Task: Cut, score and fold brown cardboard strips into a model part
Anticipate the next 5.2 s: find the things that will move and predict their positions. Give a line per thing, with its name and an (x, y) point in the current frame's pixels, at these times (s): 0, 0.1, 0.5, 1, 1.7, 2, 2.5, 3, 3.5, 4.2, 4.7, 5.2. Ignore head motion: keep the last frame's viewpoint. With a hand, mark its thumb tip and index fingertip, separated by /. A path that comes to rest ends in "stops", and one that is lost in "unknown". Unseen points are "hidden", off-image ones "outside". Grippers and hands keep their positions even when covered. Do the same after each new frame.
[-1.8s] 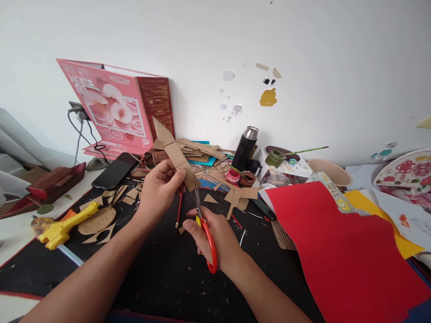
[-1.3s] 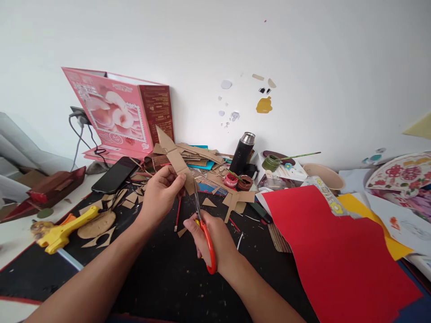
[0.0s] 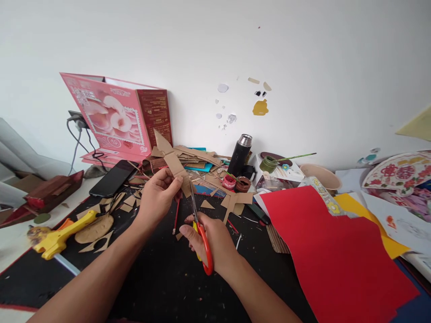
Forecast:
pointed brown cardboard strip: (173, 162) (173, 162) (171, 162) (172, 161) (176, 164) (177, 166) (177, 166) (177, 167) (176, 166) (182, 170) stops
left hand: (186, 177)/(181, 179) (186, 177)/(181, 180) (186, 177)/(181, 179) (186, 177)/(181, 179) (190, 179)/(184, 181) (190, 179)/(185, 182) (191, 180)/(186, 183) (190, 180)/(184, 184) (189, 178)/(184, 181) (196, 183)/(191, 186) stops
right hand: (177, 227)/(184, 223) (176, 228)/(184, 220) (174, 233)/(185, 217) (169, 244)/(183, 216) (182, 222)/(187, 225) (184, 218)/(189, 228) (186, 220)/(196, 233) (184, 222)/(188, 227) (172, 240)/(184, 219) (186, 218)/(191, 226) (186, 217)/(192, 229) (187, 217)/(193, 230)

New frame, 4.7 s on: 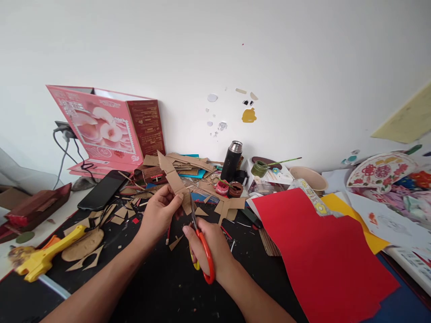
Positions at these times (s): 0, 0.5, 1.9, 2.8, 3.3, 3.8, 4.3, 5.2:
pointed brown cardboard strip: (174, 180) (175, 182) (179, 184) stops
scissors with red and yellow handles: (199, 238) (198, 238) (201, 235) (198, 237) (199, 237) (199, 236) (211, 223) (209, 224)
left hand: (189, 193)/(183, 195) (188, 192)/(182, 197) (193, 197)/(187, 198) (193, 197)/(186, 200) (193, 197)/(187, 198) (194, 197)/(188, 199) (191, 194)/(186, 200) (179, 187)/(183, 189)
right hand: (178, 227)/(185, 238) (180, 227)/(186, 239) (179, 228)/(186, 235) (185, 225)/(188, 236) (184, 225)/(185, 235) (185, 226)/(189, 237) (199, 208)/(199, 219) (197, 211)/(195, 220)

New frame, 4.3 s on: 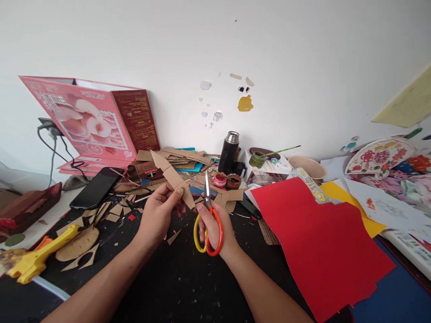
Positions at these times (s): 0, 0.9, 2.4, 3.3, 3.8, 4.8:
pointed brown cardboard strip: (173, 178) (176, 180) (155, 174) (164, 176) (165, 176) (167, 176)
scissors with red and yellow handles: (208, 216) (206, 217) (183, 243) stops
left hand: (186, 188)/(182, 194) (172, 181)/(177, 183) (151, 168)/(162, 168) (160, 173)/(173, 172) (162, 174)/(173, 172) (165, 175)/(174, 174)
right hand: (195, 202)/(196, 212) (192, 204)/(192, 214) (160, 244)/(160, 241) (160, 244)/(160, 241) (161, 242)/(163, 242) (163, 238)/(171, 250)

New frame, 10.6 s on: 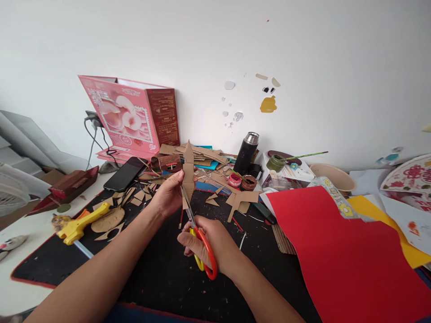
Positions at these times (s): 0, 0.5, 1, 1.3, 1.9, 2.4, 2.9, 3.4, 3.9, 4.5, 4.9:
pointed brown cardboard strip: (189, 171) (192, 174) (193, 175) (189, 176) (187, 175) (182, 173) (177, 171) (183, 174) (188, 177) (202, 181) (204, 183)
scissors with red and yellow handles: (197, 233) (199, 232) (200, 232) (199, 232) (200, 230) (216, 216) (209, 218) (209, 222) (204, 235) stops
left hand: (187, 172)/(194, 169) (189, 176)/(197, 172) (191, 176)/(197, 174) (186, 170)/(193, 172) (184, 166)/(190, 170) (177, 163)/(188, 167) (173, 160)/(183, 164) (179, 163)/(186, 166) (187, 167)/(191, 171) (206, 184)/(204, 189) (212, 192)/(210, 197)
right hand: (172, 238)/(184, 236) (177, 229)/(188, 235) (181, 227)/(188, 237) (177, 229)/(186, 238) (178, 228)/(189, 235) (197, 209)/(206, 214) (191, 214)/(199, 215) (188, 219)/(200, 220) (197, 221)/(200, 221) (204, 191)/(206, 203) (208, 197)/(208, 206)

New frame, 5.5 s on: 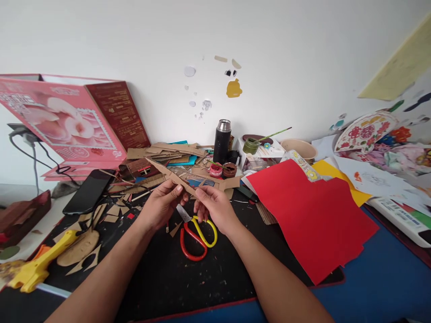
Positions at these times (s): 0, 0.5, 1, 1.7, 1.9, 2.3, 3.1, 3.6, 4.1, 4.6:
pointed brown cardboard strip: (174, 178) (178, 177) (180, 177) (188, 181) (188, 180) (190, 179) (187, 183) (188, 183) (186, 181) (183, 183)
left hand: (186, 187)/(186, 187) (186, 187)/(188, 180) (186, 187)/(188, 182) (187, 188)/(188, 185) (188, 189)/(189, 188) (189, 191)/(192, 189) (193, 198)/(194, 190) (192, 196)/(195, 189) (192, 191)/(192, 186) (175, 181)/(181, 176)
right hand: (194, 188)/(193, 194) (189, 194)/(194, 193) (188, 196)/(195, 193) (183, 201)/(188, 203) (182, 202)/(184, 203) (181, 202)/(188, 207) (178, 205)/(187, 209) (182, 203)/(188, 207) (183, 201)/(188, 206) (181, 203)/(188, 211)

